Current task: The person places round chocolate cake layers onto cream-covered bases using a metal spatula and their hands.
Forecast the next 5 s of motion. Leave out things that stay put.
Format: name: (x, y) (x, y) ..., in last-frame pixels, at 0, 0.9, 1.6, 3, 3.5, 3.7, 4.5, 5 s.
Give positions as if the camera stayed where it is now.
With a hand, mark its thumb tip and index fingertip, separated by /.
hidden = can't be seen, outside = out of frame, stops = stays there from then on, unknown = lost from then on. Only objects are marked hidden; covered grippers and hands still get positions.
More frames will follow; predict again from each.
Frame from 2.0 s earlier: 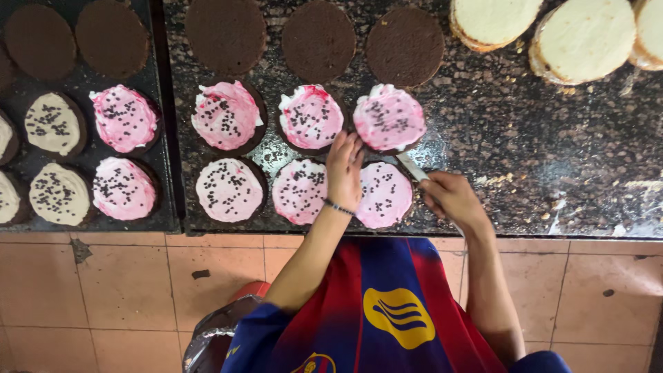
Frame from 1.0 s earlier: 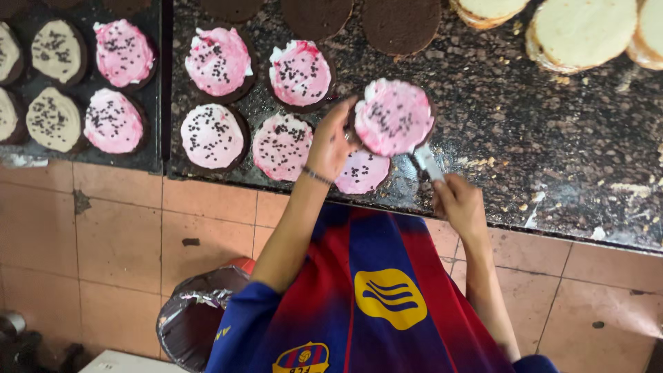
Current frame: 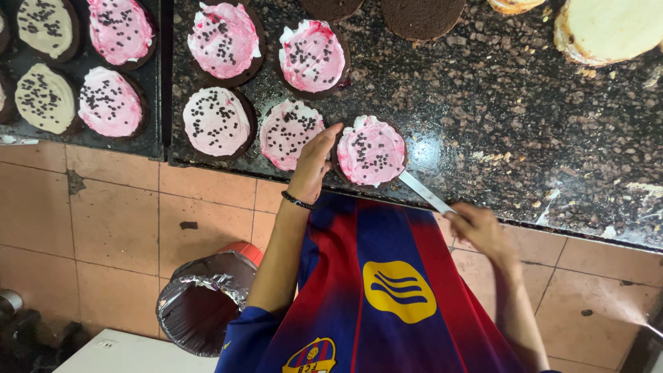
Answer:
metal spatula: (420, 189) (434, 100) (436, 154) (478, 189) (538, 157) (541, 147) (518, 119) (482, 76)
plain chocolate cake layer: (423, 12) outside (400, 109) (375, 123) stops
left hand: (330, 136)/(340, 128) outside (368, 104)/(380, 81) (407, 150)/(403, 108) (418, 155)/(415, 115) (402, 142)/(392, 103) (378, 124)/(355, 93) (360, 111)/(351, 90)
right hand: (452, 215)/(450, 221) (444, 118)/(435, 123) (449, 181)/(441, 171) (486, 216)/(483, 176) (504, 156)/(501, 149) (500, 147)/(501, 143) (466, 115)/(462, 112) (439, 104)/(422, 109)

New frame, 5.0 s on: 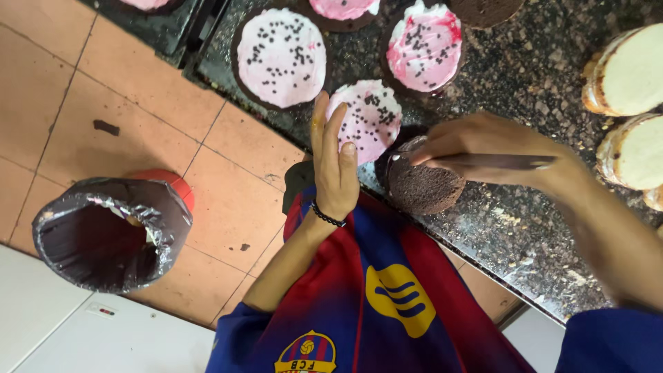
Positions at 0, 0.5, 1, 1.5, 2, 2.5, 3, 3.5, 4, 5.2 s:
metal spatula: (482, 161) (438, 232) (524, 259) (466, 195) (437, 214) (393, 167) (494, 91) (407, 96) (425, 105) (365, 132)
plain chocolate cake layer: (424, 178) (424, 178) (424, 178) (424, 178) (424, 178) (455, 124) (638, 31) outside stops
pink cream-topped cake layer: (425, 48) (425, 48) (425, 48) (425, 48) (425, 48) (425, 48) (425, 48) (425, 48) (451, 17) (334, 70)
left hand: (348, 143)/(342, 104) (358, 164)/(358, 134) (414, 148)/(421, 104) (424, 142)/(434, 98) (393, 125)/(392, 87) (365, 121)/(362, 100) (403, 79)/(414, 57) (345, 16)/outside outside (289, 28)/(299, 17)
right hand: (429, 166)/(410, 160) (451, 211)/(458, 211) (500, 240)/(508, 237) (440, 217)/(473, 209) (420, 229)/(438, 216) (394, 180)/(388, 171) (485, 108)/(470, 119) (411, 114)/(399, 131) (424, 131)/(412, 145) (382, 160)/(377, 165)

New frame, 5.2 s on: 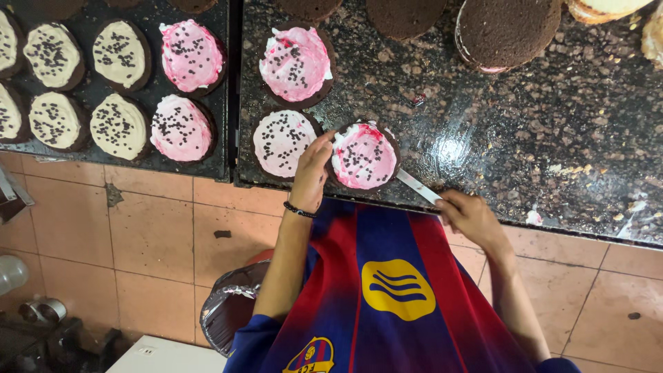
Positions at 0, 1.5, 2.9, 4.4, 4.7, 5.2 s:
metal spatula: (416, 185) (464, 128) (467, 203) (447, 186) (474, 103) (392, 139)
pink cream-topped cake layer: (364, 156) (397, 155) hidden hidden hidden hidden
plain chocolate cake layer: (406, 13) (416, 78) (338, 141) stops
left hand: (327, 146)/(334, 136) (388, 76)/(402, 57) (388, 157)/(387, 116) (336, 143)/(323, 108) (287, 134)/(288, 106) (306, 146)/(316, 127)
right hand: (441, 202)/(439, 208) (475, 147)/(467, 156) (480, 211)/(463, 193) (413, 161)/(413, 154) (429, 115)/(420, 112) (382, 138)/(385, 146)

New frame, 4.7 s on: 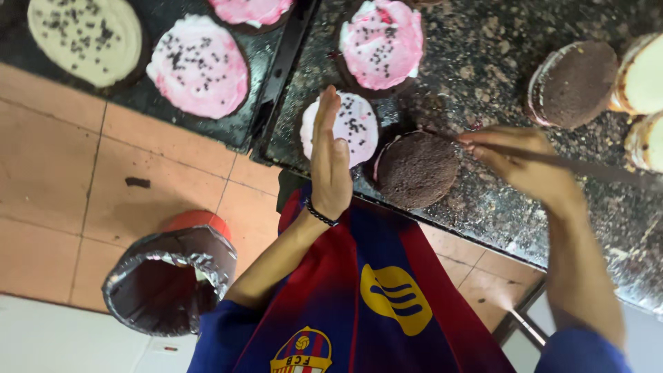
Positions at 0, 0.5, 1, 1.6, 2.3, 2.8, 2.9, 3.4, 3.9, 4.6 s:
metal spatula: (528, 155) (433, 163) (573, 158) (517, 253) (460, 234) (417, 213) (409, 196) (466, 102) (430, 156) (476, 118)
plain chocolate cake layer: (417, 170) (417, 170) (417, 170) (417, 170) (417, 170) (417, 170) (495, 146) (528, 22) (554, 38) (554, 38)
pink cream-topped cake layer: (381, 45) (381, 45) (381, 45) (381, 45) (381, 45) (381, 45) (381, 45) (381, 45) (381, 45) (476, 52)
left hand: (339, 139)/(336, 97) (353, 157)/(354, 127) (383, 144)/(364, 120) (390, 151)/(372, 125) (398, 155)/(389, 134) (388, 144)/(384, 129) (381, 144)/(382, 131) (420, 99)/(430, 84) (337, 57)/(331, 30) outside/(448, 14)
right hand: (476, 150)/(465, 141) (425, 160)/(419, 165) (544, 165)/(536, 156) (528, 261)/(523, 239) (444, 255)/(463, 239) (421, 232)/(410, 232) (412, 215)/(401, 215) (464, 106)/(449, 117) (436, 172)/(429, 188) (475, 136)/(465, 144)

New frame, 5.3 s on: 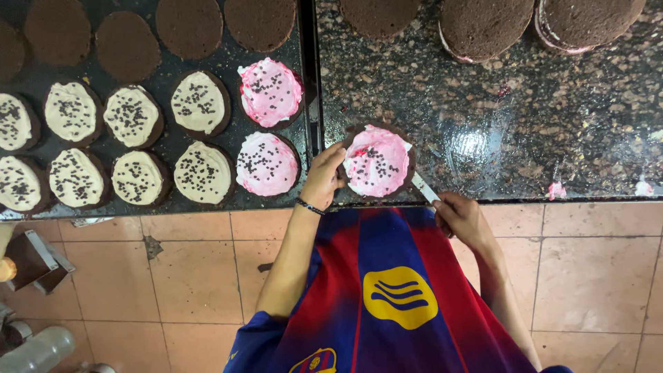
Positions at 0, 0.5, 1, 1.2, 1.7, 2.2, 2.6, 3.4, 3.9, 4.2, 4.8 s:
metal spatula: (424, 188) (478, 205) (466, 141) (454, 97) (468, 90) (457, 129) (448, 187) (437, 190) (485, 237) (512, 186) (478, 207)
pink cream-topped cake layer: (377, 161) (382, 162) (401, 168) (401, 168) (401, 168) (401, 168) hidden hidden hidden hidden hidden
plain chocolate cake layer: (379, 13) (379, 13) (379, 13) (379, 13) outside (416, 79) (389, 163) (365, 187) stops
left hand: (342, 150)/(351, 143) (349, 152)/(355, 142) (369, 160)/(360, 139) (390, 127)/(370, 105) (394, 16)/outside (372, 124)/(368, 95) (376, 187)/(375, 157) (413, 191)/(414, 157) (409, 193)/(410, 157) (413, 194)/(413, 158) (408, 183)/(408, 148)
right hand: (437, 203)/(435, 210) (493, 218)/(490, 225) (475, 153)/(469, 143) (455, 102)/(447, 92) (480, 108)/(466, 103) (472, 150)/(461, 136) (463, 205)/(456, 192) (453, 207)/(446, 194) (495, 239)/(476, 219) (482, 188)/(481, 179) (426, 211)/(432, 205)

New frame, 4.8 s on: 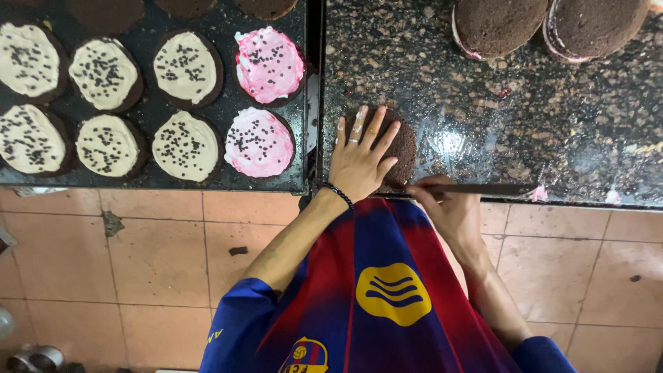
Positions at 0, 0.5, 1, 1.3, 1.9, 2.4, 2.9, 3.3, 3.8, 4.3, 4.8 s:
metal spatula: (466, 189) (482, 137) (406, 156) (474, 87) (518, 168) (482, 165) (446, 74) (452, 145) (288, 301) (312, 301) (331, 279)
plain chocolate cake layer: (377, 148) (377, 148) (377, 148) (377, 148) (377, 148) (377, 148) outside (440, 7) hidden hidden hidden
left hand: (394, 160)/(397, 122) (338, 160)/(324, 132) (327, 191)/(331, 170) (356, 175)/(358, 163) (528, 139)/(540, 145) (410, 141)/(401, 125) (379, 59)/(372, 48) (353, 166)/(361, 155) (291, 295)/(303, 282) (318, 343)/(320, 343) (317, 346)/(316, 347)
right hand: (412, 190)/(418, 184) (437, 135)/(432, 128) (384, 179)/(387, 184) (438, 112)/(428, 107) (540, 196)/(529, 171) (488, 187)/(493, 164) (453, 94)/(456, 70) (468, 177)/(466, 152) (315, 296)/(281, 281) (326, 299)/(313, 291) (344, 280)/(333, 273)

